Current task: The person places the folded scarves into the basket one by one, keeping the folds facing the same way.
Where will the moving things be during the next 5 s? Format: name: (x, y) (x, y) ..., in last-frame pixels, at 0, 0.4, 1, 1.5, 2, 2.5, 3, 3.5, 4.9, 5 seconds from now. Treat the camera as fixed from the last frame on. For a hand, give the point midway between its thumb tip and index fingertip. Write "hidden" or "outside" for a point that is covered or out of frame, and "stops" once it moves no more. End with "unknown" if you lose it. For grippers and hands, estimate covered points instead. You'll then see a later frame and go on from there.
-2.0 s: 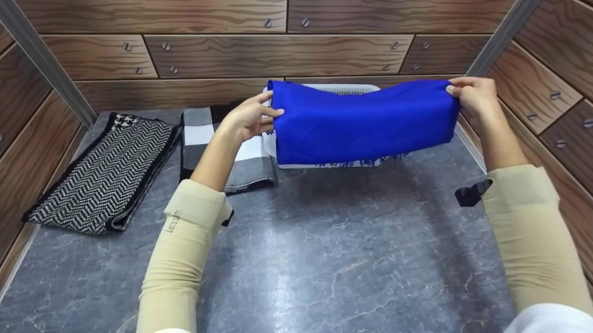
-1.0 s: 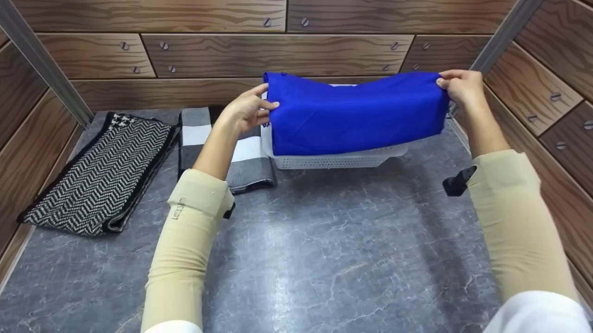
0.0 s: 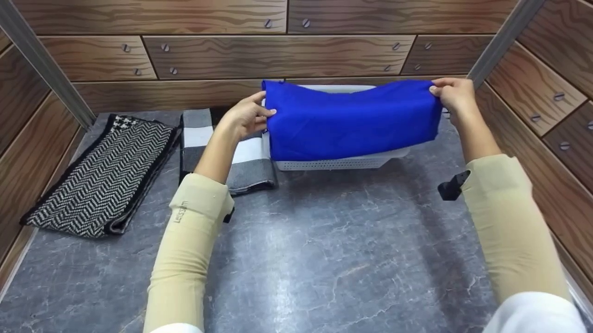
royal blue folded scarf: (352, 121) (350, 124) (347, 129) (345, 134) (345, 136) (345, 135) (342, 129) (336, 131) stops
left hand: (282, 109) (282, 112) (282, 117) (280, 123) (280, 126) (282, 121) (283, 113) (285, 112) (296, 122) (296, 124)
right hand: (432, 94) (428, 97) (425, 102) (419, 107) (419, 108) (417, 109) (412, 103) (401, 102) (387, 111) (387, 112)

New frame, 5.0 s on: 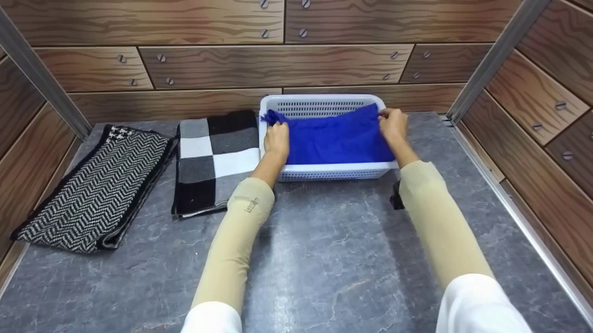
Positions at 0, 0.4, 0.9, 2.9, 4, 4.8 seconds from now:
left hand: (294, 134) (294, 134) (292, 139) (298, 153) (298, 156) (277, 167)
right hand: (386, 121) (384, 126) (382, 132) (388, 154) (382, 147) (324, 177)

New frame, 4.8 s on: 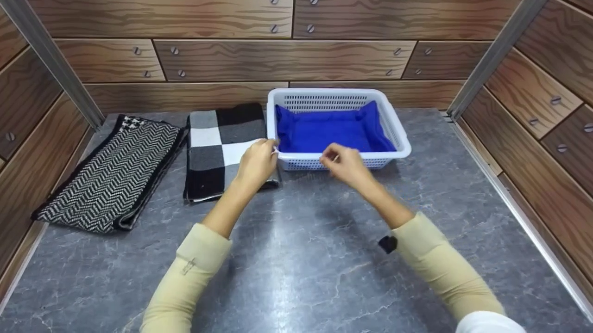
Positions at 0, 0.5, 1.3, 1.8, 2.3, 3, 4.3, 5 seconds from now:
black, gray and white checkered scarf: (230, 147) (230, 147) (228, 149) (223, 152) (224, 152) (221, 156) (215, 166) (213, 171)
left hand: (285, 155) (270, 180) (270, 182) (260, 198) (259, 198) (253, 200) (231, 216) (220, 218)
right hand: (329, 165) (292, 188) (279, 190) (271, 199) (270, 193) (258, 201) (253, 197) (259, 192)

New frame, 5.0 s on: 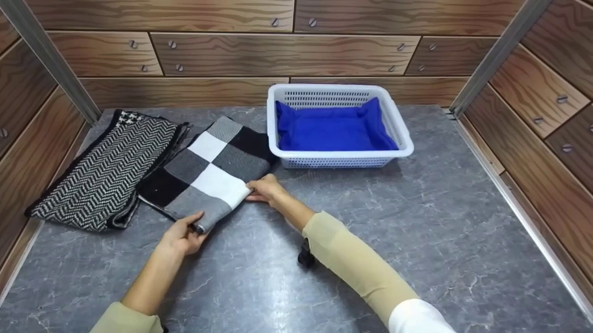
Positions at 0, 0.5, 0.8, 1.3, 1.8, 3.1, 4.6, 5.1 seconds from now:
black, gray and white checkered scarf: (211, 168) (211, 171) (211, 171) (213, 178) (215, 180) (219, 192) (220, 199) (219, 198)
left hand: (218, 217) (211, 223) (212, 224) (204, 227) (195, 224) (177, 215) (169, 213) (169, 209)
right hand: (258, 190) (264, 179) (275, 175) (274, 188) (289, 176) (291, 196) stops

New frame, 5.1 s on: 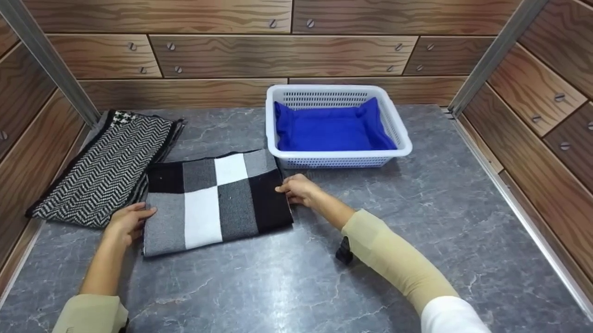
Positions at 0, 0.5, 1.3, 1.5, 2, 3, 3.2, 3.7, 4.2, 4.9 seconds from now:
black, gray and white checkered scarf: (218, 199) (217, 201) (216, 201) (215, 201) (211, 202) (200, 204) (198, 204) (198, 201) (198, 198) (200, 194)
right hand: (288, 192) (285, 191) (283, 188) (281, 187) (277, 186) (267, 185) (266, 185) (267, 181) (269, 176) (273, 170)

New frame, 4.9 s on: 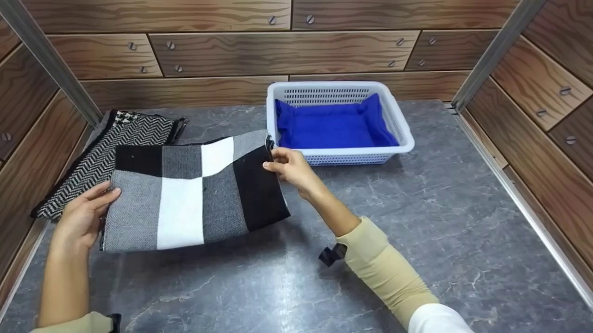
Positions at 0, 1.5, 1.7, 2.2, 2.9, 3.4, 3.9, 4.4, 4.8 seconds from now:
black, gray and white checkered scarf: (201, 192) (239, 175) (243, 173) (251, 170) (263, 166) (271, 163) (276, 162) (282, 160) (286, 160)
left hand: (131, 191) (175, 168) (179, 166) (189, 163) (202, 157) (211, 156) (216, 155) (222, 153) (227, 153)
right hand: (274, 168) (310, 155) (314, 154) (322, 152) (334, 149) (342, 148) (347, 147) (353, 146) (356, 146)

